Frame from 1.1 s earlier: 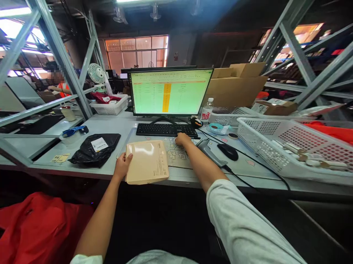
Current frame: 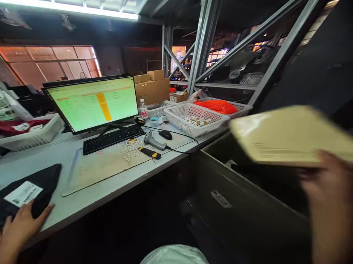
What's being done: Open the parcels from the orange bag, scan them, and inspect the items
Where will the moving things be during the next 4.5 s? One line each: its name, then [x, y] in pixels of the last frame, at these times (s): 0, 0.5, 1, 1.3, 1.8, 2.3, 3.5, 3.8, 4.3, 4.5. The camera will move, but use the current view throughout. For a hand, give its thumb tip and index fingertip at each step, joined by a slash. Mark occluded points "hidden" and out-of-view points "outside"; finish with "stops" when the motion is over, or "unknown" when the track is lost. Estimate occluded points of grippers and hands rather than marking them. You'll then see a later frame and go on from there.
black plastic mailer: [45, 193] [66, 184] [108, 171] [108, 172] [110, 170] [110, 171] [101, 160] [91, 167] [101, 179] [101, 180]
gray barcode scanner: [154, 141] [154, 141] [149, 139] [127, 146] [149, 136] [153, 140] stops
black and yellow utility knife: [149, 153] [149, 153] [149, 153] [149, 153] [149, 153] [149, 153] [143, 143] [89, 161] [123, 165] [138, 151]

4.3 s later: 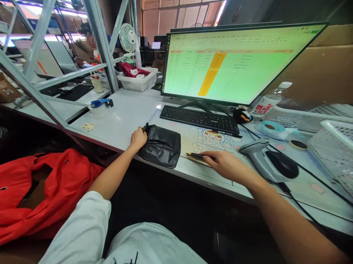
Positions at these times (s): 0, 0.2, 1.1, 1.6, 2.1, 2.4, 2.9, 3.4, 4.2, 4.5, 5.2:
black plastic mailer: [161, 145] [162, 147] [149, 142] [149, 146] [155, 158] [183, 175] hidden hidden hidden hidden hidden
black and yellow utility knife: [199, 158] [225, 156] [231, 161] stops
clear printed plastic bag: hidden hidden [157, 155] [154, 156] [159, 190] [174, 201] [148, 147] [176, 154] [178, 165] [188, 172] [175, 158]
round beige pad: hidden hidden hidden hidden hidden hidden [142, 142] [176, 152] [174, 162] [178, 163] [151, 143]
left hand: [143, 132]/[142, 130] [151, 137]/[149, 125] [158, 167]/[152, 171] [147, 160]/[150, 159] [156, 185]/[161, 181] [152, 213]/[164, 203] [136, 153]/[137, 149] [163, 171]/[163, 164] [166, 176]/[160, 155] [172, 178]/[177, 167] [133, 140]/[134, 141]
right hand: [202, 155]/[197, 155] [226, 159]/[224, 153] [164, 143]/[161, 137] [161, 148]/[160, 138] [163, 166]/[166, 146] [205, 172]/[214, 189] unknown

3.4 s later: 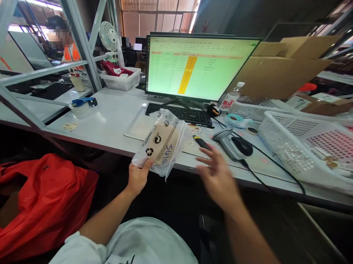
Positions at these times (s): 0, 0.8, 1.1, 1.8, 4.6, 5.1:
clear printed plastic bag: [163, 142] [165, 153] [174, 157] [163, 148] [209, 179] hidden
round beige pad: [163, 141] [162, 150] [165, 150] [140, 137] [153, 137] [158, 138]
left hand: [153, 158]/[152, 153] [155, 164]/[149, 146] [161, 163]/[164, 154] [122, 136]/[124, 137] [171, 143]/[169, 148] [156, 147]/[155, 140]
right hand: [183, 159]/[196, 140] [180, 149]/[185, 159] [185, 147]/[191, 159] [192, 156]/[198, 151] [204, 164]/[197, 150] unknown

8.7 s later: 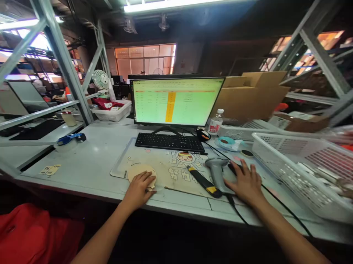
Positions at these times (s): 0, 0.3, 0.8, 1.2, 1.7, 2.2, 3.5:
gray barcode scanner: [218, 174] [216, 170] [196, 166] stops
black computer mouse: [236, 169] [241, 173] [231, 166] [229, 168] [229, 170] [229, 171] hidden
right hand: [223, 173]/[229, 161] [216, 167]/[221, 164] [216, 164]/[224, 156] [225, 169]/[229, 159] [224, 168]/[227, 162] [224, 169]/[227, 163] unknown

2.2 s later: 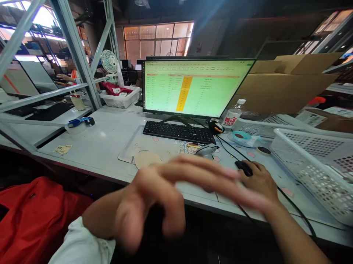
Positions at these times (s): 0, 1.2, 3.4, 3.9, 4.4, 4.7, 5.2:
left hand: [164, 207]/[174, 214] [161, 135]/[157, 128] stops

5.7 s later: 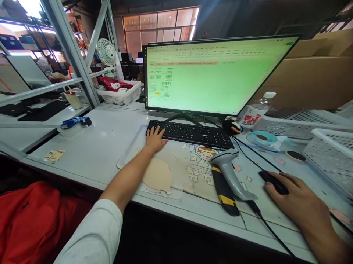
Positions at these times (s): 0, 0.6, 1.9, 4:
round beige pad: [158, 175] [158, 175] [152, 191] hidden
black computer mouse: [274, 183] [278, 181] [314, 195] hidden
large orange bag: [36, 221] [36, 221] hidden outside
left hand: [167, 139]/[164, 129] [168, 139]/[166, 131] [143, 205]/[155, 181] [69, 201]/[60, 200]
right hand: [268, 179]/[268, 170] [269, 176]/[269, 170] [276, 178]/[273, 168] outside/[131, 259]

